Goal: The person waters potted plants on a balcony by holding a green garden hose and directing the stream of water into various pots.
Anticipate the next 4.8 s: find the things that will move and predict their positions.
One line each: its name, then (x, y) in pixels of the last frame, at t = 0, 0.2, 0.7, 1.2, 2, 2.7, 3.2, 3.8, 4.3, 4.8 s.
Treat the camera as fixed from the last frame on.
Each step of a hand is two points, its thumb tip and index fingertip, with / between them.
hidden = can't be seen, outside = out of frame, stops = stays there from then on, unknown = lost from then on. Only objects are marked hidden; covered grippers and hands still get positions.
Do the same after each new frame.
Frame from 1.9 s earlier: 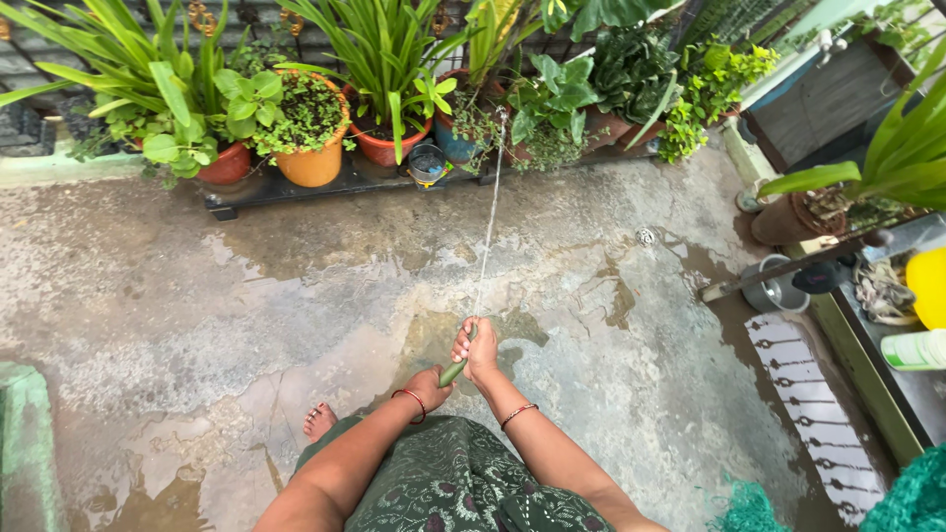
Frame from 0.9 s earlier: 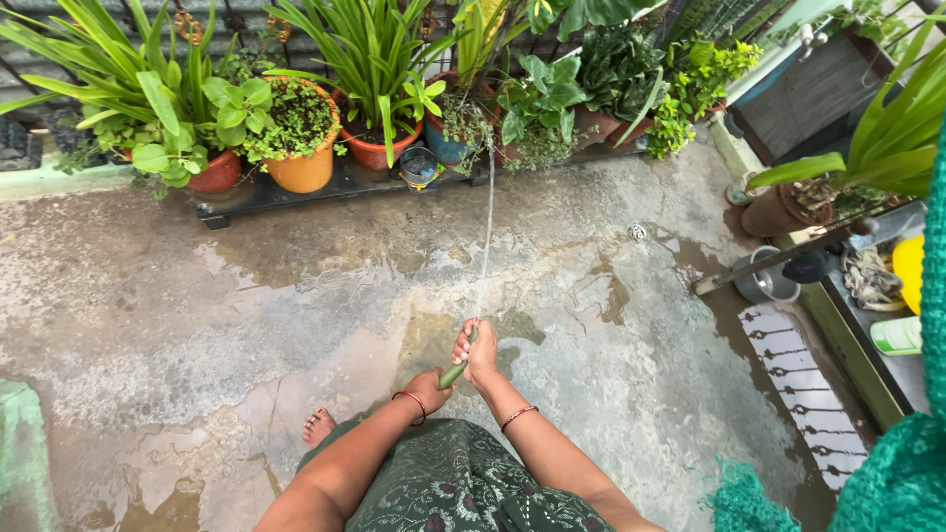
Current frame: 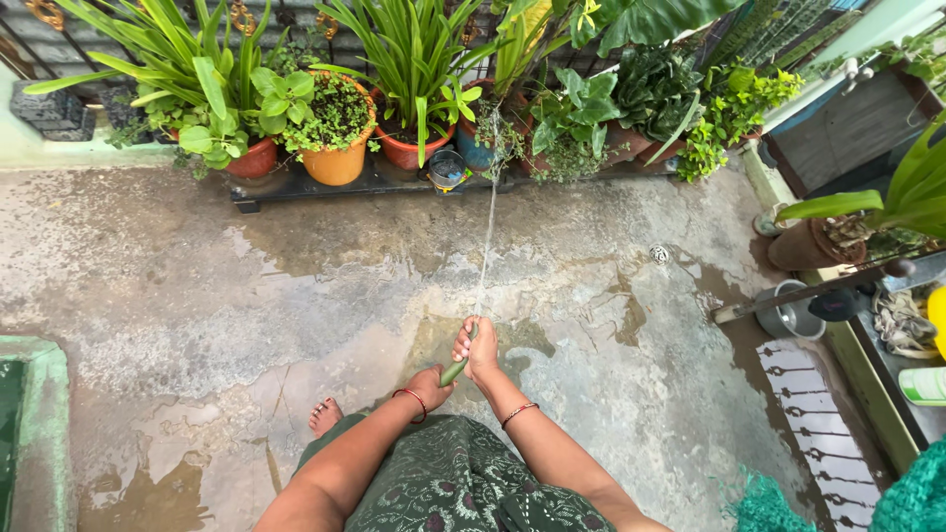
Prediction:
green garden hose: (452, 371) (451, 370) (463, 377) (466, 380) (453, 369) (557, 303) (511, 357) stops
left hand: (456, 385)/(443, 380) (454, 385)/(442, 380) (464, 390)/(453, 385) (467, 393)/(456, 388) (453, 383)/(442, 380) (553, 320)/(539, 312) (507, 379)/(494, 370) (504, 366)/(498, 354) (502, 365)/(498, 354) (510, 367)/(504, 358)
right hand: (479, 318)/(469, 328) (477, 318)/(468, 329) (493, 324)/(484, 335) (498, 330)/(488, 339) (479, 317)/(471, 327) (607, 258)/(597, 267) (548, 313)/(543, 321) (567, 327)/(556, 331) stops

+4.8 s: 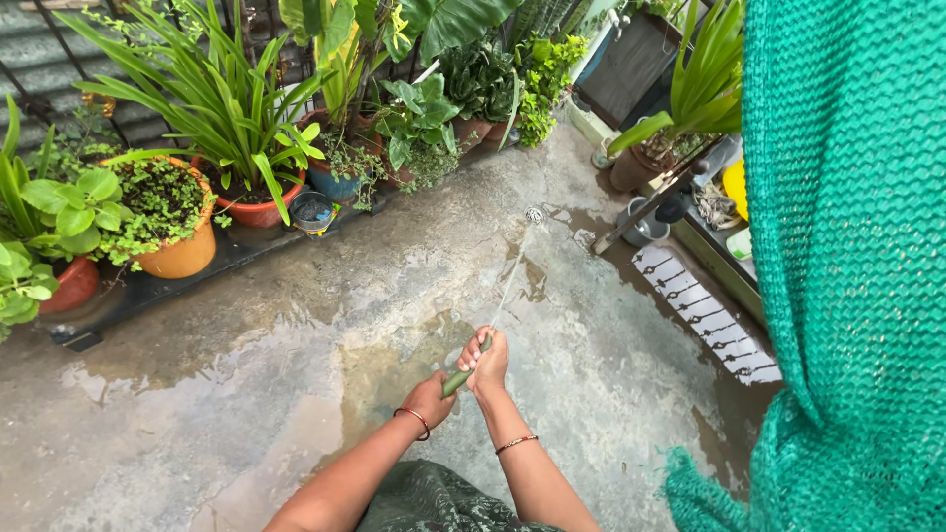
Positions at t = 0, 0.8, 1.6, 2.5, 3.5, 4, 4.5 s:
green garden hose: (455, 381) (491, 341) (485, 356) (486, 369) (478, 373) stops
left hand: (454, 392)/(445, 386) (496, 354)/(481, 351) (483, 365)/(464, 376) (485, 378)/(465, 389) (475, 382)/(456, 394) stops
right hand: (493, 330)/(482, 339) (527, 286)/(519, 296) (516, 311)/(509, 320) (519, 324)/(511, 333) (511, 326)/(501, 336) stops

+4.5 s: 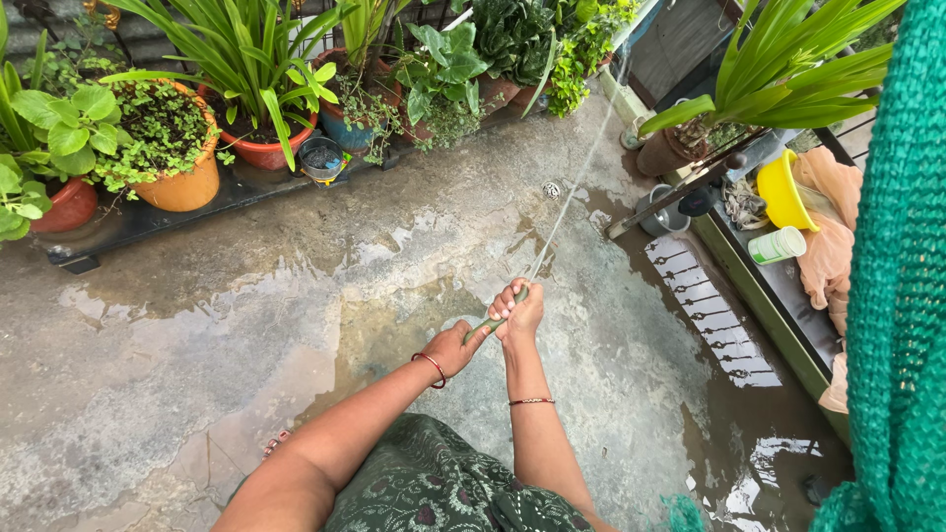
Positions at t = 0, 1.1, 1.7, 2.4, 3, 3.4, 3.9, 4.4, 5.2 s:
left hand: (486, 331)/(465, 341) (487, 331)/(467, 339) (488, 329)/(468, 337) (490, 326)/(471, 335) (499, 321)/(477, 328) (496, 325)/(478, 327) (496, 326)/(478, 327) (495, 327)/(478, 328) (477, 331)/(459, 342)
right hand: (529, 282)/(518, 290) (528, 282)/(519, 290) (529, 281)/(520, 288) (530, 277)/(520, 285) (537, 269)/(530, 279) (539, 271)/(531, 279) (540, 273)/(532, 282) (538, 273)/(530, 281) (509, 272)/(500, 282)

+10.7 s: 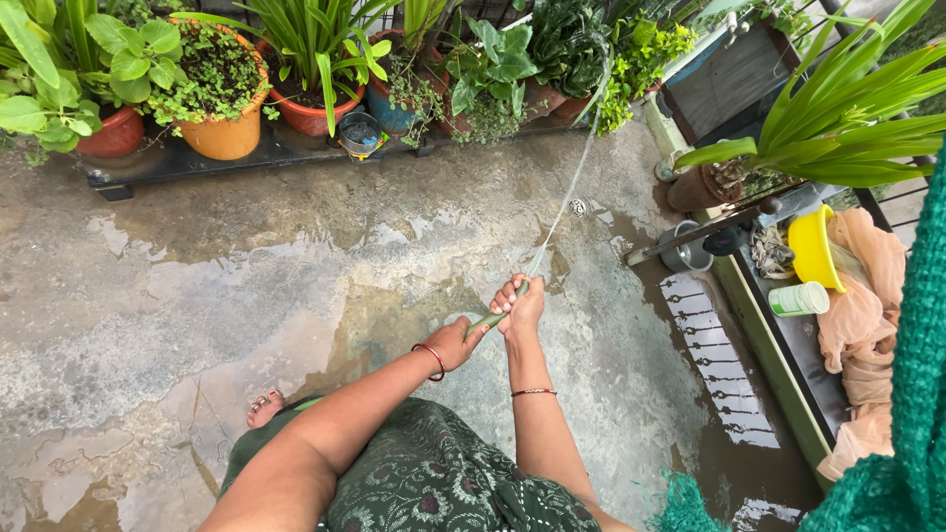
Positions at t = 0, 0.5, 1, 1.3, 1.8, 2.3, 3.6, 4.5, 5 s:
green garden hose: (491, 319) (491, 319) (491, 319) (491, 319) (492, 319) (491, 320) (490, 324) (448, 335) (453, 347)
left hand: (486, 330)/(465, 336) (486, 329)/(465, 337) (485, 330)/(465, 337) (485, 330)/(464, 337) (487, 330)/(465, 338) (488, 330)/(467, 336) (484, 333)/(463, 339) (445, 341)/(425, 350) (450, 354)/(430, 364)
right hand: (529, 276)/(519, 284) (529, 277)/(519, 284) (528, 277)/(519, 285) (528, 277)/(519, 285) (529, 277)/(520, 285) (533, 280)/(524, 287) (525, 280)/(516, 287) (476, 287)/(467, 295) (482, 300)/(473, 309)

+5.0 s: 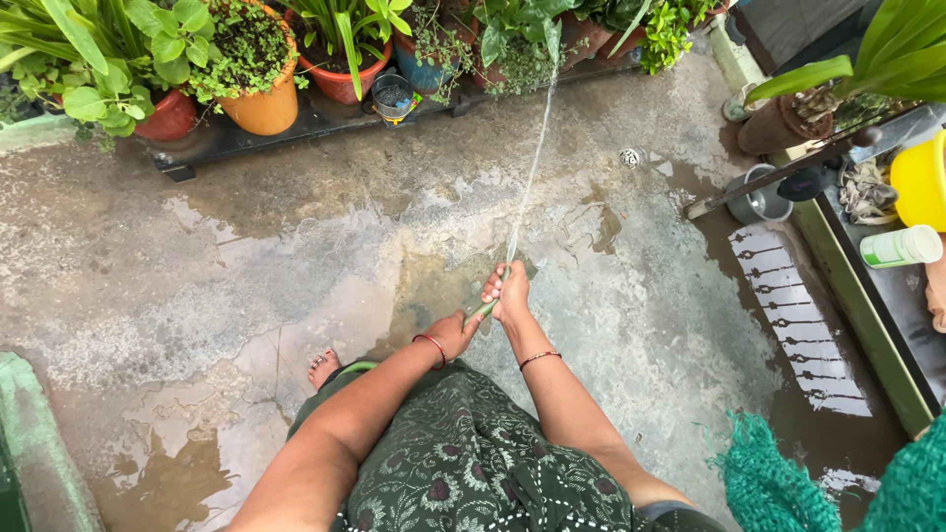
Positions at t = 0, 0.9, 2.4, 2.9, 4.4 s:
right hand: (511, 262)/(502, 271) (508, 266)/(499, 275) (496, 257)/(488, 264) stops

